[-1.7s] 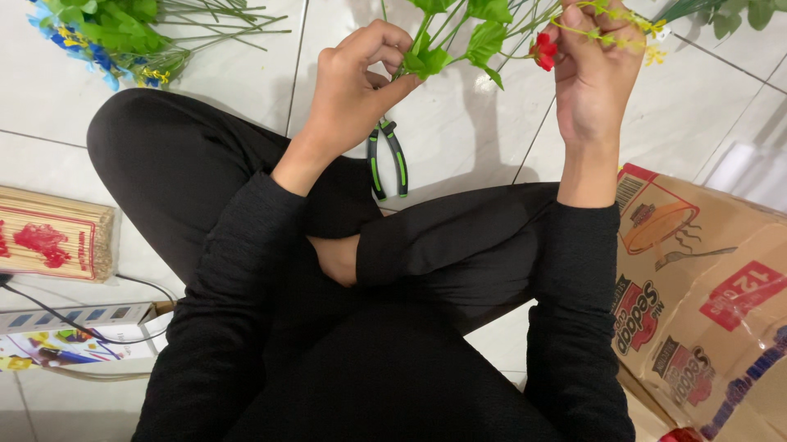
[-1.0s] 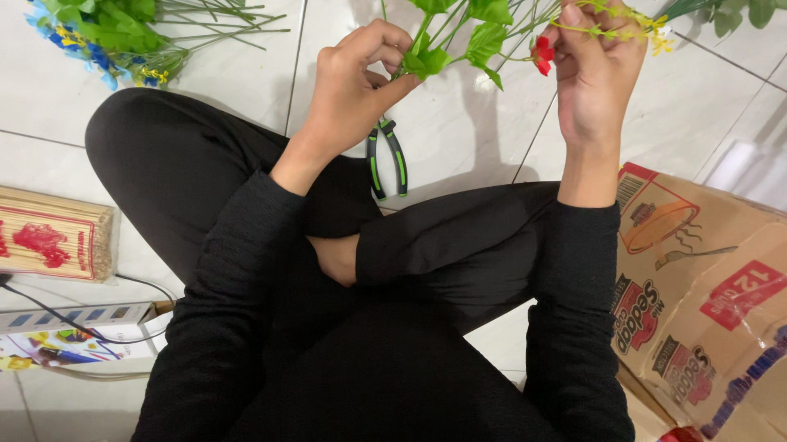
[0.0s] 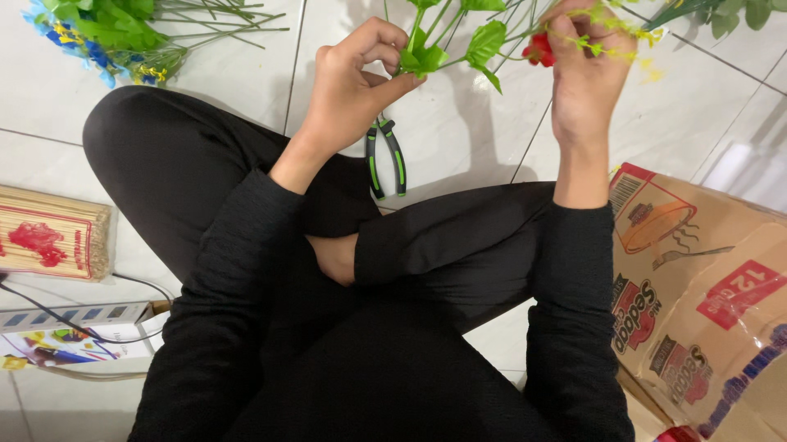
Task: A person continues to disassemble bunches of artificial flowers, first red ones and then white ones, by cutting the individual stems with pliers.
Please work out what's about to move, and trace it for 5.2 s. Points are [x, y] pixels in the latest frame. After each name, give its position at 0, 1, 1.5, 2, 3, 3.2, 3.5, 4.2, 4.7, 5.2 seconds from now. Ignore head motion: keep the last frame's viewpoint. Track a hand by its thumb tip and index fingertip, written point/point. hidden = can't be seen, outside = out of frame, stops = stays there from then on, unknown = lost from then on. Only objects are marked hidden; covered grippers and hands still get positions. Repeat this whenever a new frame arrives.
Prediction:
red artificial flower bunch: [457, 31] [456, 29] [453, 32] [458, 21] outside outside outside outside outside outside
left hand: [421, 82]/[403, 65] [417, 84]/[405, 69] [417, 85]/[405, 67] [425, 81]/[412, 64] [407, 68]/[386, 51] [408, 67]/[377, 56] [407, 65]/[378, 59] [412, 75]/[402, 61] [400, 76]/[396, 78] [402, 78]/[393, 82]
right hand: [558, 22]/[549, 35] [566, 17]/[566, 33] [523, 29]/[526, 40] [547, 39]/[565, 47] [634, 33]/[640, 34] [607, 40]/[607, 34] [619, 33]/[616, 27] [627, 28]/[628, 30] [592, 37]/[599, 36] [588, 37]/[592, 38]

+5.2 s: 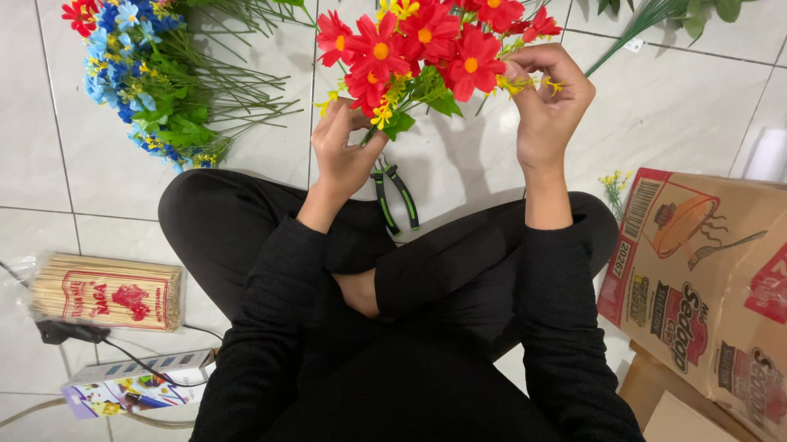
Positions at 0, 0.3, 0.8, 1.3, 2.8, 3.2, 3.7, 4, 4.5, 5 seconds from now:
red artificial flower bunch: [416, 59] [410, 57] [419, 53] [326, 54] [289, 68] [264, 85] [311, 70] [249, 81] [313, 90] [337, 81]
green and black cutting pliers: [392, 192] [392, 192] [392, 192] [392, 192] [382, 163] [376, 170] [381, 172] [381, 175] [380, 167] [371, 170]
left hand: [380, 129]/[370, 133] [379, 129]/[371, 128] [390, 134]/[379, 123] [373, 107]/[353, 97] [359, 126]/[341, 109] [344, 122]/[331, 112] [331, 138]/[337, 130] [334, 123]/[321, 106] [344, 124]/[348, 122] [335, 125]/[340, 106]
right hand: [507, 69]/[511, 69] [500, 70]/[504, 70] [476, 72]/[473, 74] [403, 171]/[427, 142] [385, 222]/[393, 181] [383, 228]/[387, 192] [385, 217]/[392, 186] [387, 222]/[391, 197] [388, 212]/[395, 188] [373, 202]/[378, 190]

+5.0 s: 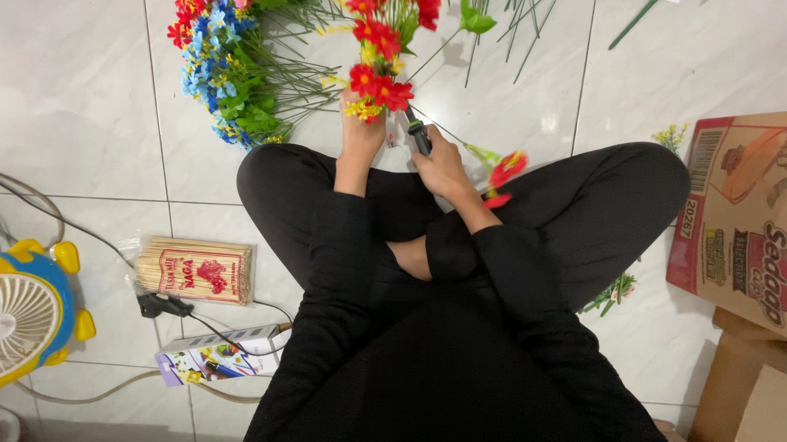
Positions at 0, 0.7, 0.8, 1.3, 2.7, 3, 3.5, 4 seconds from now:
red artificial flower bunch: [384, 52] [367, 34] [371, 36] [377, 42] [351, 30] [378, 7] outside outside
green and black cutting pliers: [417, 130] [425, 131] [427, 130] [425, 137] [431, 139] [447, 151] stops
single red flower sprig: hidden [525, 21] [523, 42] [522, 73] [531, 86] [531, 86] [604, 12] [567, 5]
left hand: [383, 94]/[387, 74] [384, 88]/[382, 75] [386, 93]/[382, 73] [379, 108]/[382, 98] [368, 84]/[361, 66] [394, 86]/[387, 73] [371, 72]/[360, 56] [366, 61]/[354, 43]
right hand: [420, 163]/[424, 154] [428, 176]/[431, 162] [430, 173]/[434, 157] [429, 169]/[434, 140] [436, 167]/[449, 141] [486, 75]/[475, 92] [559, 25]/[557, 34] [537, 47]/[540, 50]

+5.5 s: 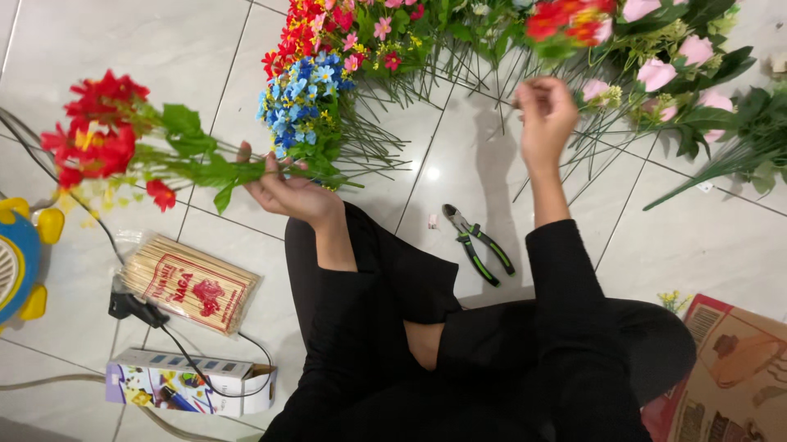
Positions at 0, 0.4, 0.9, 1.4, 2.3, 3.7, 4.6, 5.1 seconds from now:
red artificial flower bunch: [154, 145] [179, 121] [188, 103] [215, 79] [547, 178] [468, 145] [467, 228] [541, 207]
single red flower sprig: [559, 34] [348, 45] [347, 23] hidden hidden hidden hidden hidden
single red flower sprig with leaf: [572, 27] [349, 35] [343, 5] hidden hidden hidden hidden hidden
left hand: [268, 171]/[250, 160] [277, 164]/[262, 145] [289, 148]/[270, 137] [311, 132]/[297, 119] [509, 243]/[504, 221] [480, 201]/[478, 182] [514, 247]/[522, 239] [527, 257]/[533, 250]
right hand: [521, 93]/[524, 92] [370, 93]/[372, 93] [376, 53]/[381, 55] [386, 102]/[387, 95] [519, 223]/[524, 222] [499, 285]/[495, 272] [534, 247]/[534, 247] [570, 251]/[574, 246]

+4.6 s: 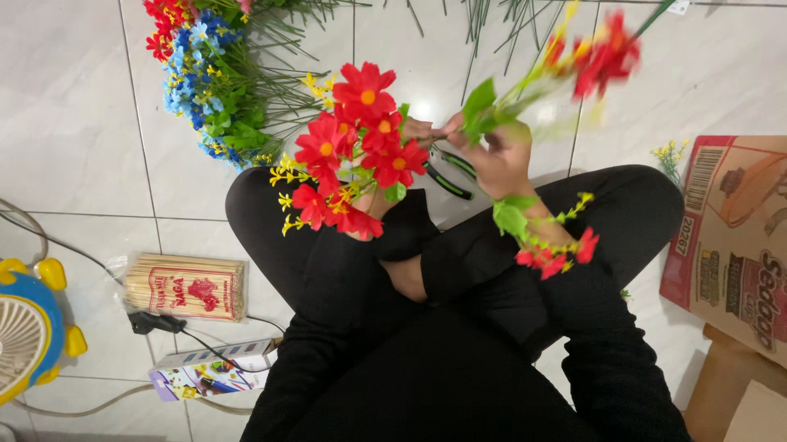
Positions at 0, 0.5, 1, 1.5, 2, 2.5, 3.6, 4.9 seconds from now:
red artificial flower bunch: [375, 141] [445, 89] [421, 67] [325, 114] [361, 66] [341, 47] [475, 83] [446, 150]
left hand: [437, 144]/[440, 133] [456, 150]/[460, 141] [443, 141]/[443, 134] [407, 135]/[400, 127] [430, 127]/[399, 88] [406, 113]/[411, 114] [461, 154]/[458, 145] [458, 175]/[462, 164]
right hand: [446, 136]/[448, 136] [482, 126]/[486, 119] [452, 122]/[457, 112] [479, 89]/[481, 90] [492, 78]/[496, 76] [493, 85]/[510, 72] [528, 111]/[532, 106] [530, 143]/[540, 121]

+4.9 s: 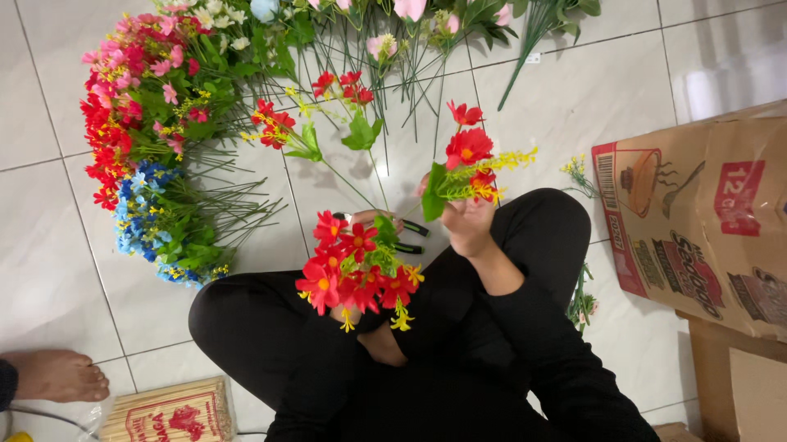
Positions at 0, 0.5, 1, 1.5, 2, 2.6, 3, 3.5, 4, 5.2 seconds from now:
red artificial flower bunch: [375, 227] [369, 145] [424, 121] [395, 126] [397, 121] [419, 135] [409, 149] [418, 134] [389, 126] [369, 226]
left hand: [398, 241]/[400, 230] [394, 220]/[391, 212] [410, 203]/[409, 200] [405, 207]/[404, 203] [398, 210]/[395, 208] [407, 209]/[406, 206] [406, 211]/[405, 209] [396, 212]/[394, 209] [396, 206]/[392, 202] [370, 232]/[378, 229]
right hand: [431, 210]/[431, 193] [401, 233]/[405, 212] [417, 181]/[427, 183] [438, 166]/[444, 163] [397, 203]/[405, 190] [410, 178]/[413, 188] [412, 186]/[411, 193] [420, 167]/[415, 167] [393, 188]/[396, 182] [385, 187]/[385, 193]

